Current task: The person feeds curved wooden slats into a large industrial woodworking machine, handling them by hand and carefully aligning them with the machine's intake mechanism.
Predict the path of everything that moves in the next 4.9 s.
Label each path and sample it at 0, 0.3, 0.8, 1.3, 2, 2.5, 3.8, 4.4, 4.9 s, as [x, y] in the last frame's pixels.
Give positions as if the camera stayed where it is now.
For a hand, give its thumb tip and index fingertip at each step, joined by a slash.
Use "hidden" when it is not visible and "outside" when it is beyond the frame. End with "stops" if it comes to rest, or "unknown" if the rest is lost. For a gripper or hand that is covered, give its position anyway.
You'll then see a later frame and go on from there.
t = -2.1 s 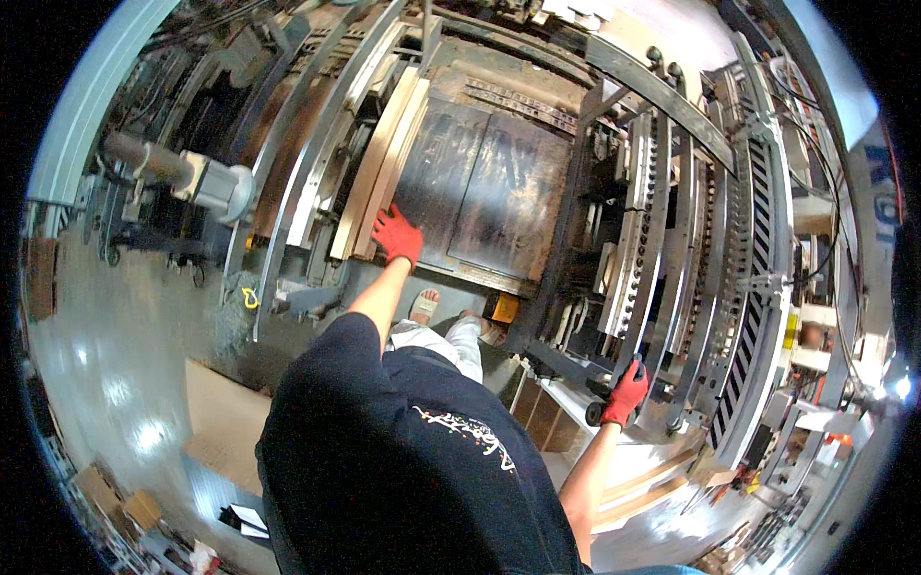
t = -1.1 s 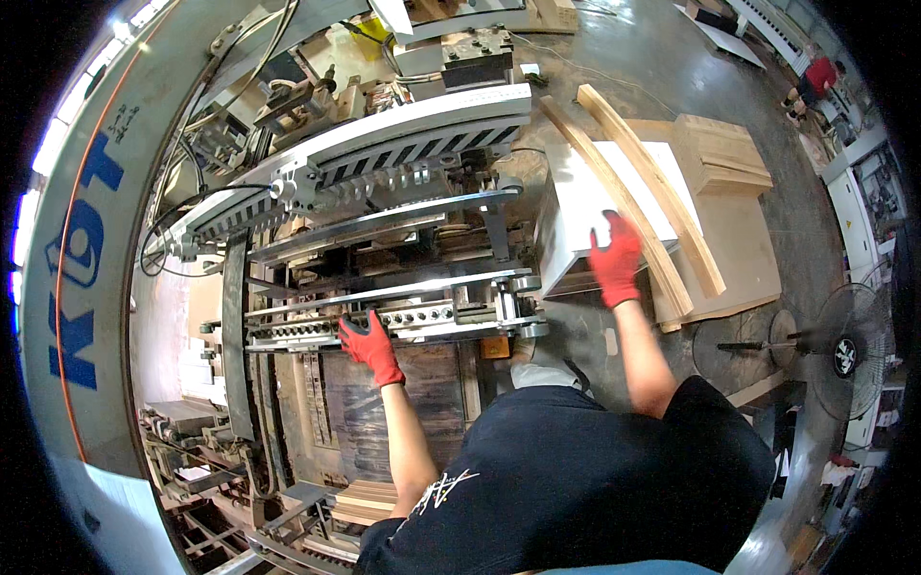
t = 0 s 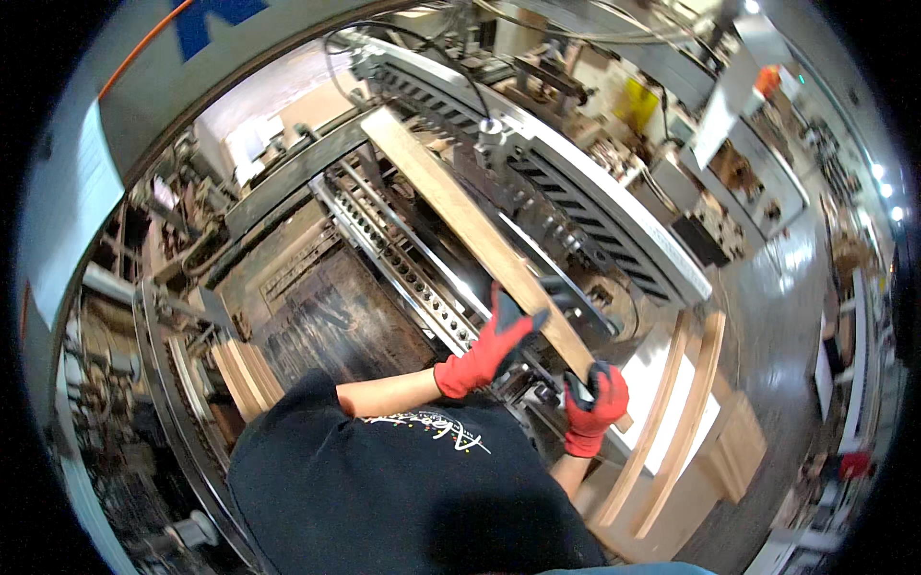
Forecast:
curved wooden slat: [485, 241] [485, 246] [510, 204] [536, 195] [522, 192] [528, 193] [516, 184] stops
left hand: [525, 311]/[516, 273] [471, 211]/[483, 217] [465, 142]/[490, 144] [485, 142]/[499, 145] [465, 150]/[465, 158] [475, 151]/[480, 155] [454, 259]/[432, 227] [458, 270]/[447, 244] [459, 269]/[447, 243]
right hand: [574, 383]/[605, 371] [575, 374]/[601, 352] [579, 292]/[605, 275] [590, 284]/[602, 283] [470, 324]/[482, 292] [474, 325]/[488, 293] [466, 324]/[480, 292] [473, 322]/[486, 290] [491, 301]/[514, 274]

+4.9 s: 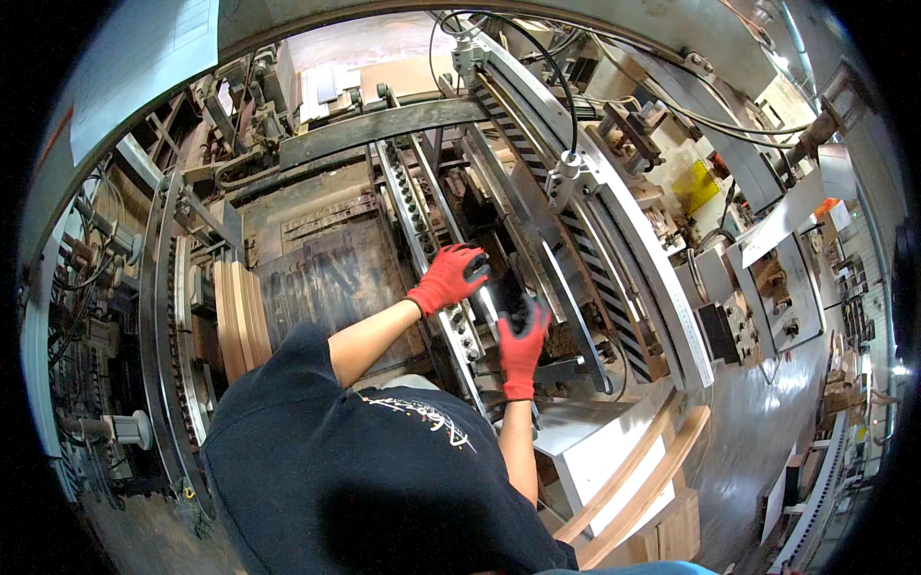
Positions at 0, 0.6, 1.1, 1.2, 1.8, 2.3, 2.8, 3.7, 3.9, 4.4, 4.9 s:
curved wooden slat: [576, 218] [576, 218] [556, 232] [525, 229] [409, 195] [280, 231] [240, 326] [246, 337] [246, 337] hidden hidden
curved wooden slat: [629, 467] [629, 467] [629, 467] [629, 467] [629, 467] [629, 467] [629, 467] [629, 467] [629, 467] [629, 467] [658, 474]
left hand: [483, 278]/[481, 249] [532, 275]/[527, 253] [566, 272]/[568, 278] [543, 264]/[553, 277] [411, 289]/[425, 278] [310, 307]/[301, 293] [276, 373]/[255, 370] [363, 358]/[338, 328] [412, 352]/[403, 313] [487, 354]/[504, 322] [496, 344]/[514, 315]
right hand: [504, 319]/[534, 301] [599, 305]/[608, 311] [609, 325]/[605, 324] [582, 344]/[573, 347] [464, 395]/[492, 371] [501, 408]/[520, 391] [509, 403]/[528, 390] [492, 413]/[516, 399] [476, 404]/[501, 391] [576, 502]/[593, 519] [577, 511]/[581, 525]

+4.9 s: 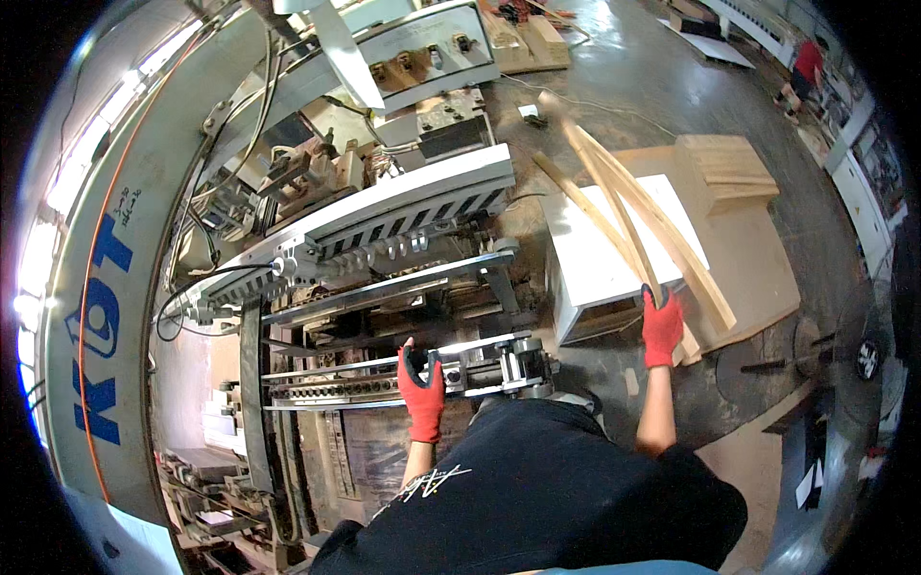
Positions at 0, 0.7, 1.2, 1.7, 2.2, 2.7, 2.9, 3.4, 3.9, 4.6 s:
curved wooden slat: [617, 206] [395, 287] [388, 256] [381, 246] [354, 256] [371, 234] [359, 245] [422, 356] stops
left hand: [437, 361]/[413, 341] [430, 294]/[399, 306] [301, 300]/[316, 282] [297, 278]/[317, 262] [310, 287]/[316, 278] [309, 283]/[317, 275] [300, 296]/[308, 289] [375, 355]/[351, 347] [378, 340]/[360, 331] [421, 265]/[402, 258]
right hand: [646, 294]/[665, 289] [555, 297]/[558, 263] [465, 269]/[469, 235] [453, 256]/[461, 228] [436, 306]/[436, 275] [441, 371]/[420, 349] [436, 378]/[416, 357] [424, 379]/[411, 352] [434, 274]/[456, 241] [408, 281]/[424, 250]

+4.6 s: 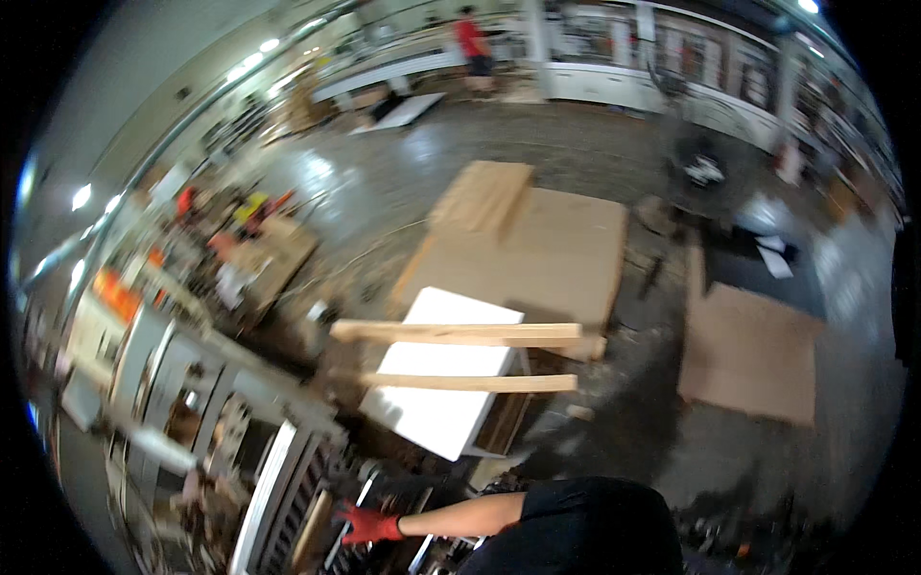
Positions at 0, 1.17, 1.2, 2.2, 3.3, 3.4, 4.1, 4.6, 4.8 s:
curved wooden slat: [309, 529] [309, 529] [309, 529] [309, 529] [309, 529] [309, 529] [309, 529] [346, 560] [360, 570]
left hand: [338, 528]/[323, 532] outside/[326, 568] outside outside outside outside outside outside outside
right hand: [344, 543]/[332, 512] [412, 553]/[412, 544] [412, 553]/[412, 544] [422, 549]/[430, 540] [442, 570]/[410, 567] [437, 571]/[407, 570] [436, 543]/[433, 537] [478, 511]/[474, 504] [472, 517]/[467, 514]

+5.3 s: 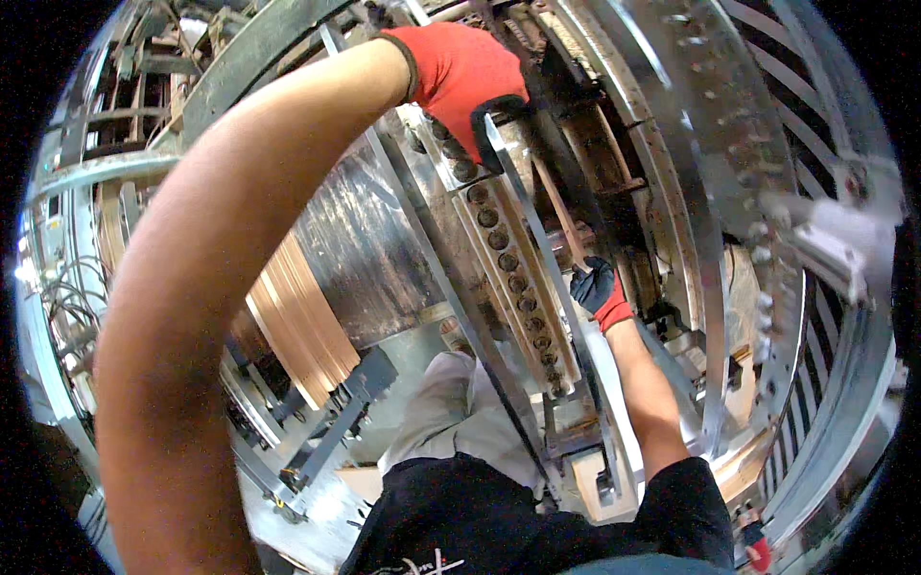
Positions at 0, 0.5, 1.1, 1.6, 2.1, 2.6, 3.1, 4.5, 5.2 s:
curved wooden slat: [558, 208] [619, 300] [448, 311] [405, 285] [396, 339] [380, 418] [383, 402] [276, 326] [295, 313]
left hand: [465, 153]/[503, 114] [464, 129]/[514, 64] [479, 433]/[454, 375] [366, 398]/[335, 377] [363, 408]/[386, 412] [356, 459]/[373, 435] [365, 440]/[377, 420] [317, 362]/[295, 368] [355, 341]/[346, 343]
right hand: [589, 259]/[585, 266] [675, 422]/[662, 421] [479, 471]/[492, 445] [565, 430]/[593, 415] [564, 428]/[594, 413] [576, 425]/[607, 411] [576, 426]/[609, 410] [602, 422]/[627, 407] [597, 430]/[617, 417]

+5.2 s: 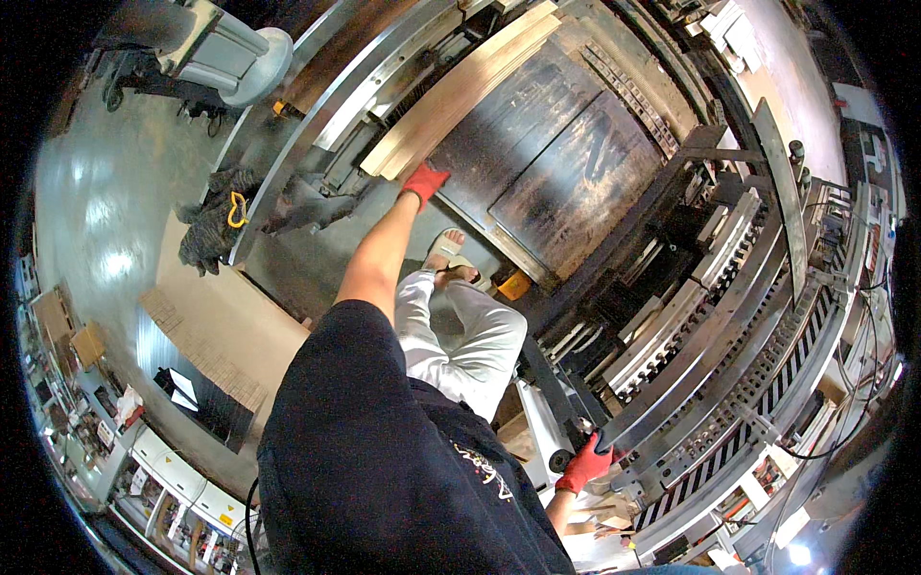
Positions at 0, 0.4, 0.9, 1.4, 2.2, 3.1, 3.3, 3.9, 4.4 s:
curved wooden slat: [463, 93] [493, 87] [493, 87] [493, 87] [493, 87] [493, 87] [493, 87] hidden hidden
left hand: [451, 174]/[426, 155] [613, 300]/[619, 293] unknown
right hand: [596, 434]/[604, 436] [583, 432]/[597, 437] [591, 428]/[602, 433] [593, 424]/[606, 428] [586, 419]/[603, 426] [576, 439]/[589, 443] [577, 424]/[594, 428] [498, 494]/[486, 516] [496, 469]/[494, 465]

